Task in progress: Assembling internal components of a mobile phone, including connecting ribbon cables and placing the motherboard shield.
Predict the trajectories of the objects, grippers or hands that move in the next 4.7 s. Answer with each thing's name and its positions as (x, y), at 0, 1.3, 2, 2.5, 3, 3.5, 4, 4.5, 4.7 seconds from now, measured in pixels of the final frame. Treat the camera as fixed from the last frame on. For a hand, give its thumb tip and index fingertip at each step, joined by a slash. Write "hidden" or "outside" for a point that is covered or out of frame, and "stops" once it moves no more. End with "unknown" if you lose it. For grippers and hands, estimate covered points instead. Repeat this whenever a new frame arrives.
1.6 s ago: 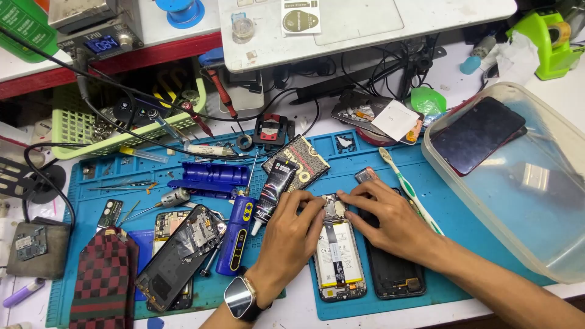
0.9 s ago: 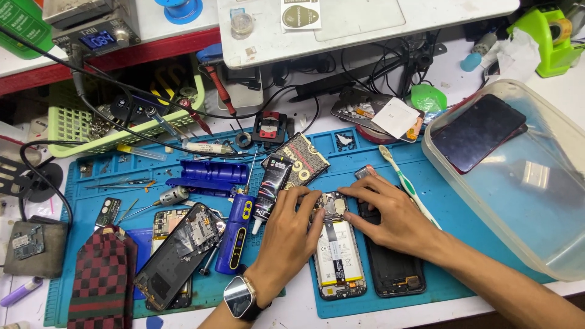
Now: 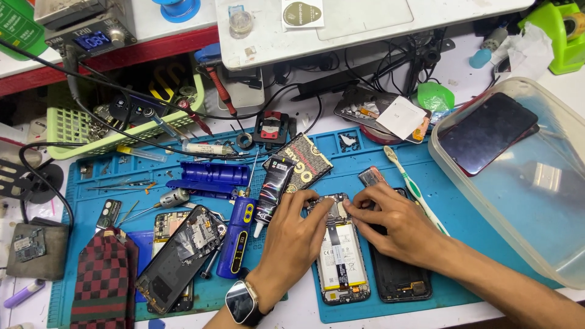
open phone chassis with white battery: (339, 250) (339, 250) (339, 250) (339, 250) (339, 250) (339, 250) (339, 250) (339, 250) (341, 265)
left hand: (325, 217)/(329, 201) (312, 219)/(320, 205) (314, 221)/(320, 212) (309, 220)/(319, 206) (312, 219)/(319, 199) (317, 218)/(320, 210) (312, 220)/(317, 196) (317, 219)/(320, 201) (321, 222)/(325, 212)
right hand: (352, 221)/(339, 203) (350, 210)/(339, 191) (346, 199)/(340, 193) (347, 203)/(342, 197) (354, 254)/(326, 195) (353, 253)/(327, 187) (355, 258)/(326, 193) stops

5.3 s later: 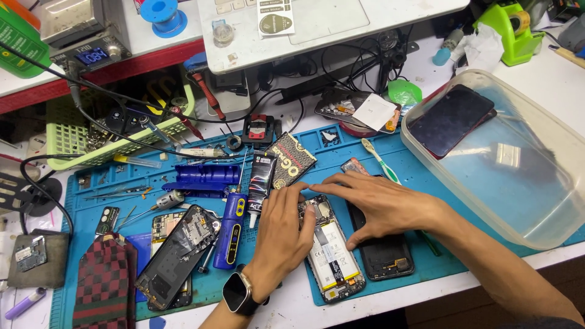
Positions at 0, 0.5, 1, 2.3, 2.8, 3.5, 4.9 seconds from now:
black motherboard shield: hidden (366, 191) (378, 186) (315, 200) (316, 207) stops
left hand: (311, 207)/(308, 188) (311, 207)/(309, 187) (313, 206)/(311, 187) (298, 200)/(303, 187) (302, 201)/(304, 196) (300, 200)/(303, 202) (316, 210)/(307, 200)
right hand: (348, 252)/(310, 189) (368, 207)/(349, 169) (365, 180)/(368, 183) (332, 199)/(319, 183) (329, 205)/(327, 193) (324, 222)/(343, 210) (326, 217)/(313, 195)

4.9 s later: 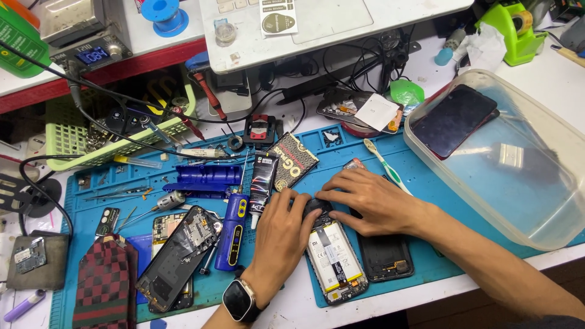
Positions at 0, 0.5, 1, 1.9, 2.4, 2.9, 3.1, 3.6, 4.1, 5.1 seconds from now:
left hand: (318, 211)/(309, 201) (320, 216)/(310, 204) (321, 218)/(307, 199) (323, 223)/(307, 200) (321, 223)/(304, 207) (297, 212)/(298, 208) (300, 212)/(298, 210) (309, 212)/(299, 210) (312, 212)/(305, 209) (319, 220)/(312, 204)
right hand: (329, 218)/(316, 196) (327, 222)/(317, 199) (327, 223)/(316, 196) (327, 223)/(320, 194) (329, 221)/(318, 196) (328, 221)/(318, 197) (329, 222)/(320, 198) (328, 222)/(316, 198) (331, 228)/(318, 200) (327, 239)/(316, 203)

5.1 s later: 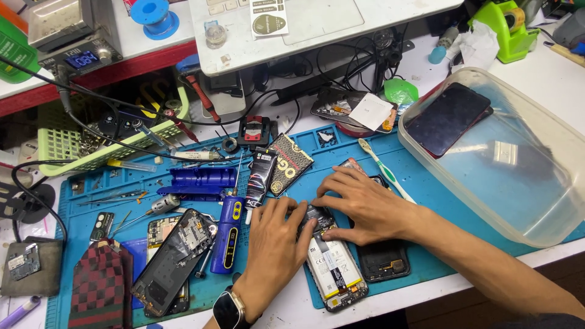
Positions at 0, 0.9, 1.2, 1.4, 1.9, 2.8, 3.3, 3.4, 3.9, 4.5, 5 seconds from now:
left hand: (314, 221)/(307, 205) (315, 224)/(308, 207) (319, 227)/(306, 209) (307, 214)/(303, 215) (305, 214)/(305, 211) (301, 216)/(301, 211) stops
right hand: (323, 240)/(311, 204) (323, 233)/(322, 207) (324, 229)/(320, 201) (325, 231)/(316, 192) (327, 230)/(311, 204) (328, 226)/(311, 206) (327, 224)/(311, 204) (327, 226)/(311, 204) (329, 229)/(313, 205) (329, 229)/(314, 209) (329, 227)/(311, 209)

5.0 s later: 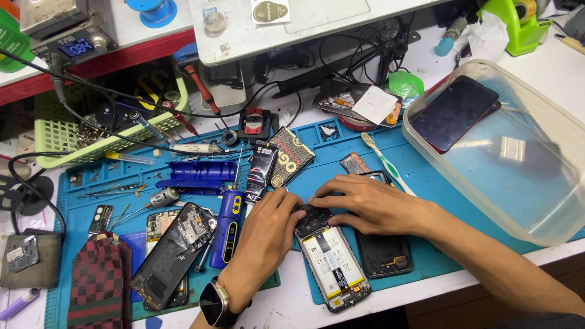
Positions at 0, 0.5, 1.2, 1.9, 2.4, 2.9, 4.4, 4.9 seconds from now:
right hand: (329, 223)/(311, 204) (333, 219)/(312, 204) (332, 224)/(326, 205) (333, 234)/(332, 224) (333, 234)/(332, 229) (330, 225)/(315, 196) (330, 224)/(313, 199) (341, 257)/(307, 200)

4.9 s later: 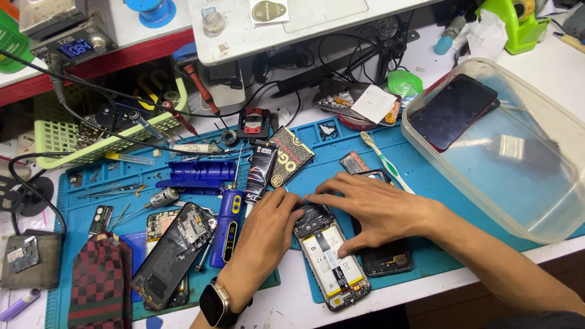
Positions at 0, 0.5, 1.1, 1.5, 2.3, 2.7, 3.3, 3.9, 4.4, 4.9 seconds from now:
black motherboard shield: (313, 218) (313, 216) (315, 215) (317, 216) (315, 219) (313, 220) (311, 229) (310, 227) (319, 230) (317, 230)
left hand: (302, 211)/(300, 206) (317, 224)/(303, 207) (318, 224)/(305, 209) (317, 225)/(305, 202) (303, 223)/(296, 214) (305, 223)/(297, 213) (320, 233)/(296, 219) (315, 223)/(298, 219) (324, 229)/(317, 231) (325, 234)/(315, 232)
right hand: (341, 256)/(306, 199) (338, 260)/(309, 199) (335, 259)/(312, 200) (336, 255)/(313, 201) (339, 255)/(318, 204) (343, 269)/(303, 209) (337, 276)/(302, 218) (334, 271)/(300, 211) (334, 249)/(320, 210) (330, 236)/(350, 234)

